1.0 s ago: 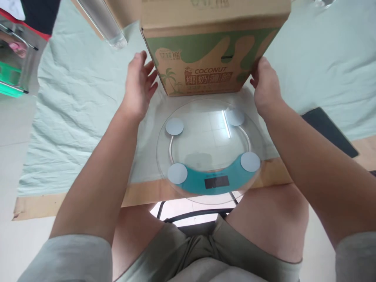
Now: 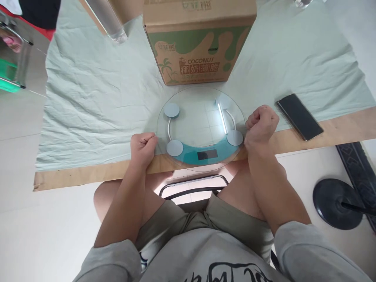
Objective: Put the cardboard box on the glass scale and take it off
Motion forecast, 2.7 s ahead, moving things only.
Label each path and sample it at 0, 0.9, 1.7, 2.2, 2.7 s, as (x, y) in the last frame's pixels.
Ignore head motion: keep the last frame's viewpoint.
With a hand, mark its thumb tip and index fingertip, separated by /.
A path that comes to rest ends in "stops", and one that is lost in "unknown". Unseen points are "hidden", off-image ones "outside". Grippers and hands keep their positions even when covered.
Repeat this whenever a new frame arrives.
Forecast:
brown and green cardboard box: (199, 38) (199, 38) (199, 38) (194, 45) (229, 38)
left hand: (156, 140)/(143, 150) (157, 140)/(144, 148) (145, 85)/(137, 88) (161, 55)/(163, 33) unknown
right hand: (260, 102)/(260, 121) (266, 99)/(263, 113) (266, 86)/(260, 94) (227, 79)/(229, 45) (269, 120)/(287, 82)

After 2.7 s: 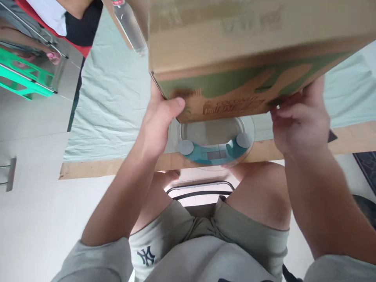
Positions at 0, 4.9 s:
brown and green cardboard box: (241, 47) (227, 67)
right hand: (278, 118)/(294, 83) (270, 114)/(261, 93)

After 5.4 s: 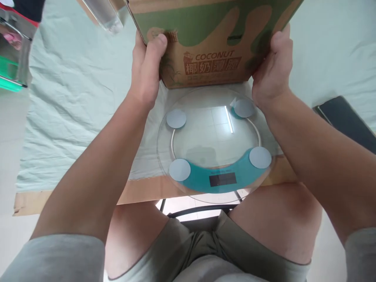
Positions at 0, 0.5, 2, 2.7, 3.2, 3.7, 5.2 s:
brown and green cardboard box: (210, 31) (219, 27) (219, 27) (219, 27) (219, 27) (219, 27) hidden
left hand: (158, 46)/(158, 31) (136, 42)/(135, 37) (159, 150)/(143, 161) stops
right hand: (273, 35)/(255, 17) (305, 43)/(287, 35) (295, 123)/(312, 138) (290, 109)/(287, 104) unknown

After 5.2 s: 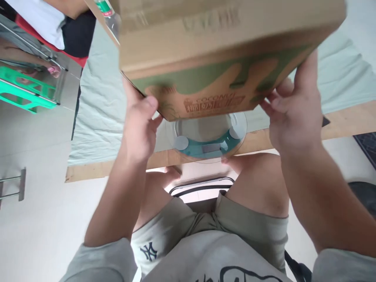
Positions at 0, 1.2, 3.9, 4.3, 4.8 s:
brown and green cardboard box: (223, 47) (219, 94) (204, 36) (203, 50) (200, 40)
left hand: (165, 98)/(152, 68) (149, 115)/(149, 113) (166, 43)/(165, 48) (171, 59)/(170, 57) (145, 101)/(141, 113)
right hand: (269, 112)/(282, 49) (266, 122)/(273, 113) (228, 52)/(228, 39) (228, 68)/(225, 53) (257, 86)/(258, 100)

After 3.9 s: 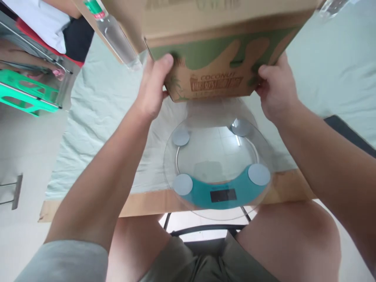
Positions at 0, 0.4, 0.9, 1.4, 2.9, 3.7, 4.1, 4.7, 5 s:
brown and green cardboard box: (222, 43) (219, 60) (220, 51) (220, 51) (220, 51) (220, 51) (220, 51) (217, 49) (219, 58)
left hand: (171, 54)/(169, 59) (177, 72)/(176, 68) (136, 139)/(130, 154) (156, 179)/(140, 190) (157, 175)/(139, 186) (157, 175)/(140, 186) (156, 175)/(138, 186) (179, 85)/(169, 59) (179, 77)/(174, 48)
right hand: (254, 65)/(254, 48) (250, 84)/(247, 64) (303, 122)/(301, 138) (302, 136)/(303, 151) unknown

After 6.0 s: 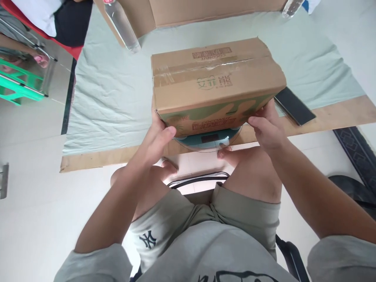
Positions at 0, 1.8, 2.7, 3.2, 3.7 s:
brown and green cardboard box: (214, 88) (213, 86) (209, 60) (198, 42) (198, 37)
left hand: (174, 130)/(179, 113) (156, 119)/(150, 131) (176, 115)/(176, 97) (171, 56)/(169, 51) unknown
right hand: (242, 117)/(250, 99) (250, 106)/(259, 102) unknown

